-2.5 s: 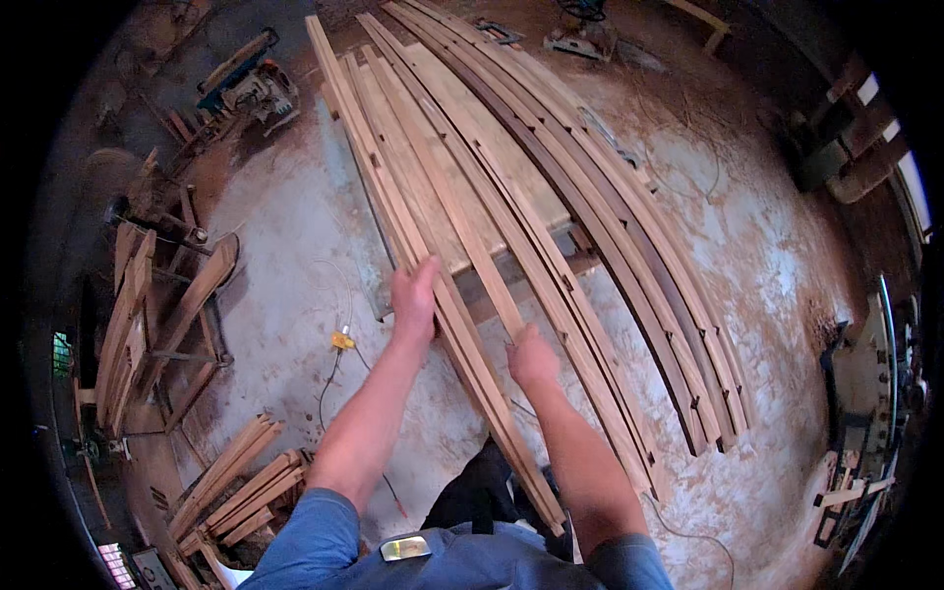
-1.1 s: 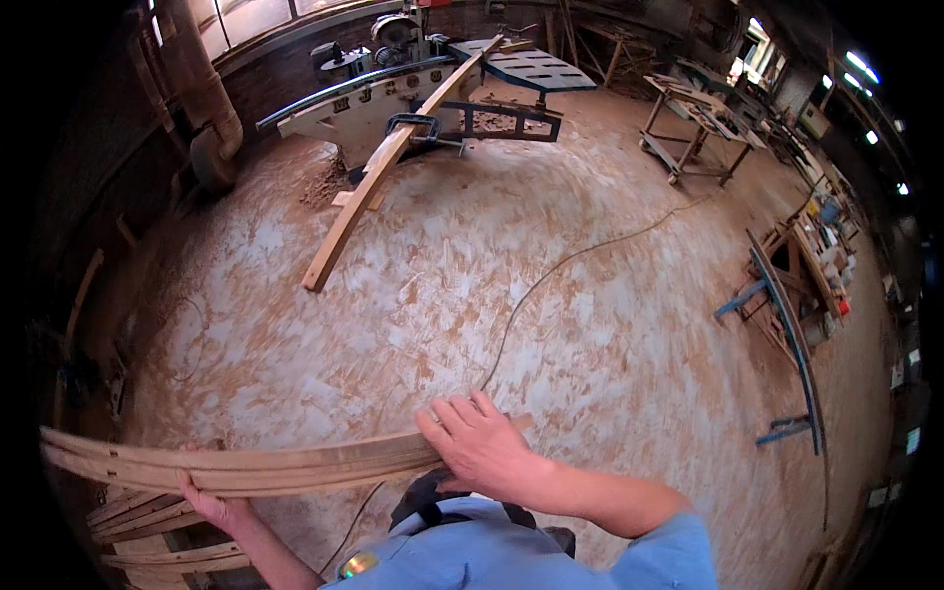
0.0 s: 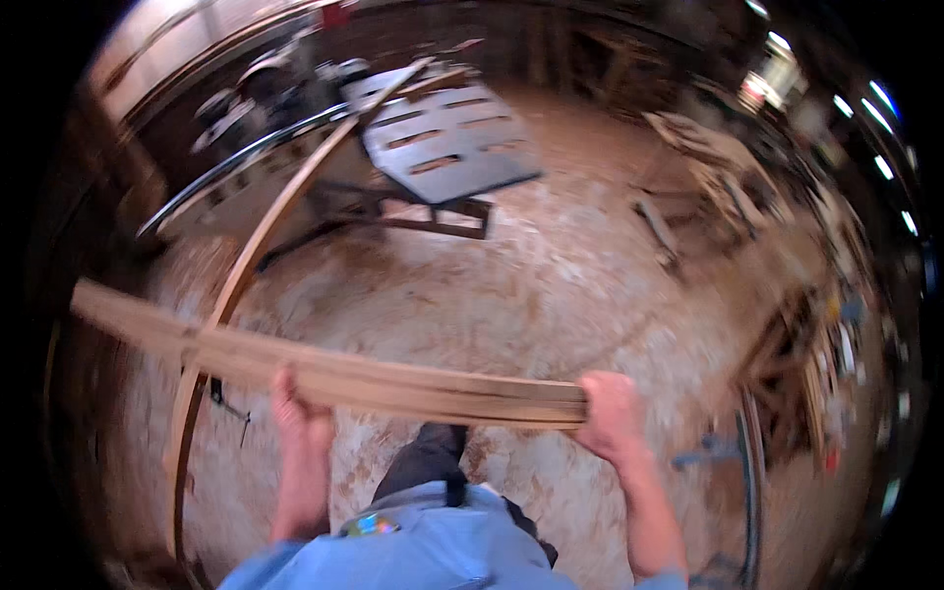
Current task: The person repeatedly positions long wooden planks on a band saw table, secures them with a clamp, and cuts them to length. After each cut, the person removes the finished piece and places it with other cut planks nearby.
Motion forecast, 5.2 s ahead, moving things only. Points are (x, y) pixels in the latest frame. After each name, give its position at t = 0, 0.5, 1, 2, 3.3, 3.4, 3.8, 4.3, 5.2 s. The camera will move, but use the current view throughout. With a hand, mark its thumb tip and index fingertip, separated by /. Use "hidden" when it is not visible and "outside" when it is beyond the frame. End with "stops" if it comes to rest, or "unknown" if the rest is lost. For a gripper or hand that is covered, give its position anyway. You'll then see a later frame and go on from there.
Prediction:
curved grooved wooden plank: (325, 369) (422, 202) (456, 180) (466, 129) (397, 71) (397, 68) (428, 45) (411, 53) (378, 86)
curved grooved wooden plank: (325, 394) (418, 227) (465, 190) (474, 140) (490, 123) stops
left hand: (283, 366)/(294, 354) (447, 197)/(447, 202) (513, 151)/(511, 157) (475, 121)/(473, 129) (418, 51)/(416, 58) (411, 50)/(411, 57) (394, 61)/(391, 67) (361, 84)/(358, 93) (348, 112)/(353, 119)
right hand: (567, 421)/(584, 384) (636, 226)/(636, 191) (625, 143)/(614, 121) (523, 78)/(507, 66) (490, 32)/(486, 33) (485, 29)/(483, 32) (474, 20)/(480, 25) (449, 20)/(448, 26) (418, 43)/(417, 48)

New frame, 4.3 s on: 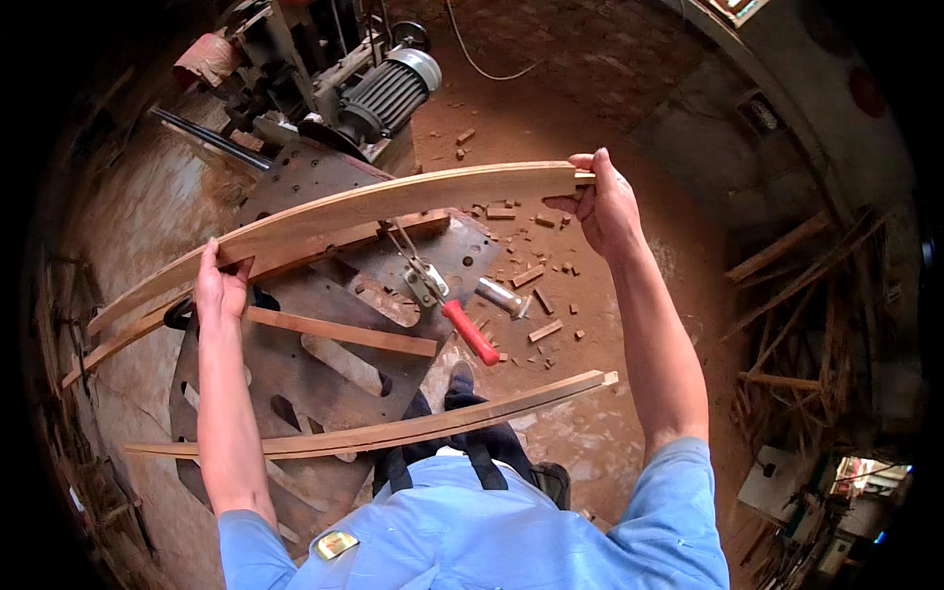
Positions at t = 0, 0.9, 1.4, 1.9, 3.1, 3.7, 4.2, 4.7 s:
curved grooved wooden plank: (332, 215) (290, 212) (273, 243) (256, 260) (257, 245) stops
left hand: (213, 237)/(220, 240) (232, 231)/(243, 238) (321, 221)/(324, 217) (321, 213)/(311, 221) (335, 255)/(330, 215) (334, 252)/(328, 215) stops
right hand: (593, 151)/(573, 164) (516, 124)/(505, 133) (531, 171)/(524, 178) (523, 172)/(523, 186) (488, 180)/(484, 187) (463, 299)/(451, 320) (445, 299)/(430, 319) (445, 298)/(431, 321)

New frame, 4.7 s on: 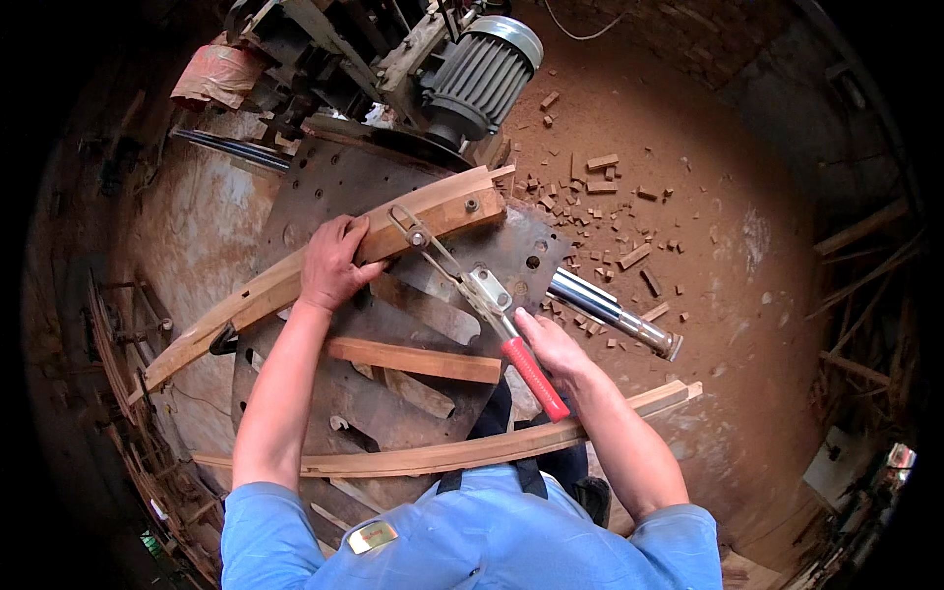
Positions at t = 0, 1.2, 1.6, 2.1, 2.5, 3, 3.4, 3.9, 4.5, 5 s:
curved grooved wooden plank: (295, 265) (300, 263) (299, 259) (299, 258) (296, 260) (294, 263) (291, 264) (293, 264) (292, 266) (278, 277)
right hand: (518, 308)/(503, 334) (509, 317)/(502, 320) (510, 319)/(502, 322) (509, 320)/(503, 325) (509, 319)/(503, 323) (510, 316)/(506, 326) (506, 313)/(500, 323) (502, 310)/(495, 327) (500, 302)/(488, 318) (532, 301)/(526, 317)

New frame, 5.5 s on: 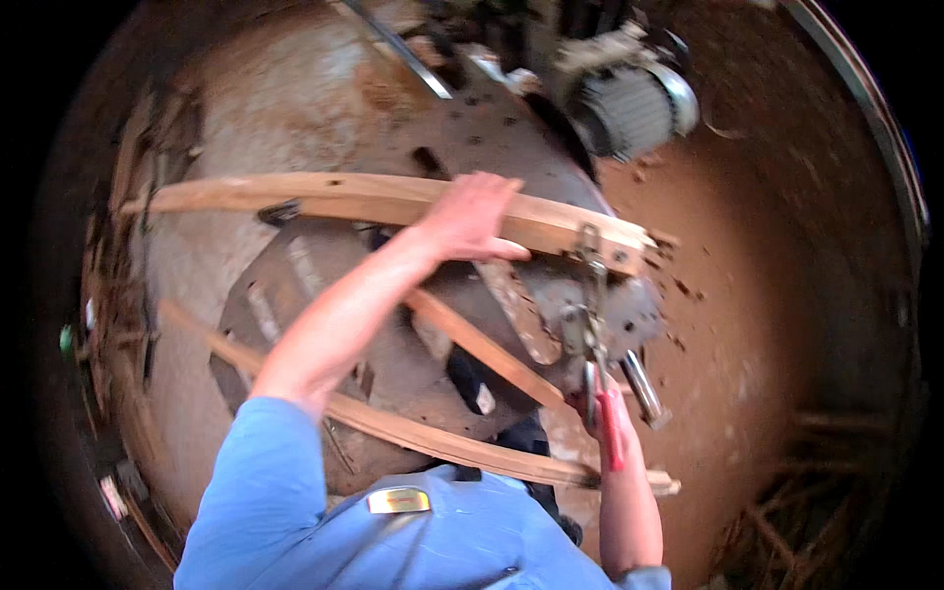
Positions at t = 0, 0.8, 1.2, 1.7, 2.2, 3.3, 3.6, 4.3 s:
curved grooved wooden plank: (398, 190) (464, 180) (448, 343) (360, 390) (376, 385) (309, 437) (396, 363) (572, 204)
left hand: (517, 249)/(513, 185) (473, 206)/(461, 166) (438, 294)/(430, 274) (406, 391)/(396, 390) (373, 293)/(392, 293) (237, 447)/(214, 426) (277, 359)/(262, 361) (318, 172)/(342, 145)
right hand: (597, 361)/(577, 373) (707, 362)/(694, 350) (659, 397)/(538, 390) (455, 515)/(429, 506) outside/(519, 550) unknown

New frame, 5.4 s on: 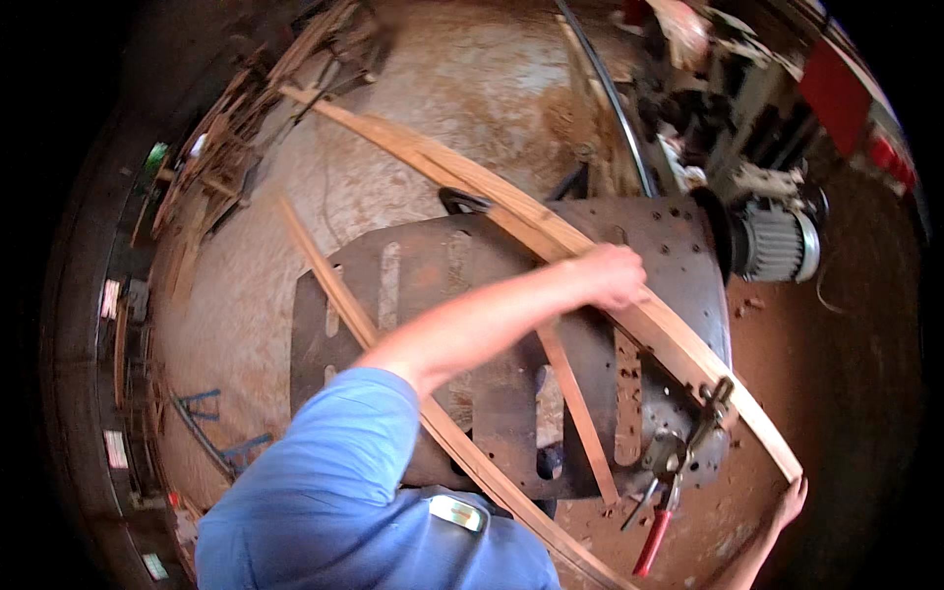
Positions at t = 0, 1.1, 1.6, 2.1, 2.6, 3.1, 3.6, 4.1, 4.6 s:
curved grooved wooden plank: (568, 239) (523, 208) (519, 202) (522, 205) (521, 205) (523, 207) stops
left hand: (638, 297)/(619, 285) (534, 193)/(518, 193) (559, 213)/(542, 212) (539, 200)/(525, 200) (538, 199)/(524, 199) (539, 199)/(523, 201) (533, 196)/(518, 198) (549, 222)/(539, 210) (554, 208)/(545, 207)
right hand: (800, 476)/(804, 476) (752, 414)/(750, 404) (764, 426)/(761, 419) (754, 416)/(750, 408) (753, 414)/(749, 407) (755, 416)/(750, 409) (751, 413)/(746, 406) (762, 425)/(758, 418) (761, 425)/(756, 418)

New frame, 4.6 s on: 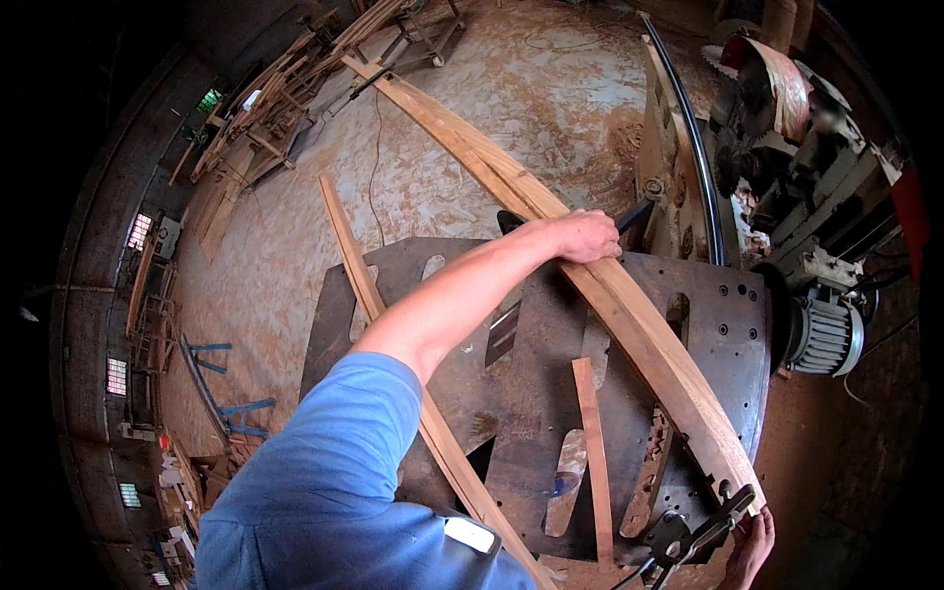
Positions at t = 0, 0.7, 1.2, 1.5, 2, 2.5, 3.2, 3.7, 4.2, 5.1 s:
curved grooved wooden plank: (590, 246) (589, 246) (591, 245) (591, 245) (592, 245) (591, 245) (631, 288) (659, 335) (668, 337) (666, 326)
slotted metal sliding table with jig and clamp: (538, 392) (538, 392) (538, 392) (538, 392) (538, 392) (538, 392) (538, 392) (538, 392) (538, 392) (568, 363)
left hand: (618, 253)/(608, 248) (613, 245)/(602, 240) (607, 239)/(593, 235) (606, 237)/(595, 235) (607, 236)/(595, 233) (606, 236)/(595, 234) (637, 374)/(689, 336) (630, 366)/(681, 336) (629, 363)/(681, 336) (628, 353)/(677, 328)
right hand: (762, 513)/(759, 504) (759, 509)/(755, 501) (757, 505)/(754, 498) (757, 505)/(753, 497) (757, 505)/(753, 496) (758, 504)/(754, 496) (754, 497)/(750, 489) (751, 496)/(747, 486) (730, 564)/(728, 551) (659, 525)/(644, 509)

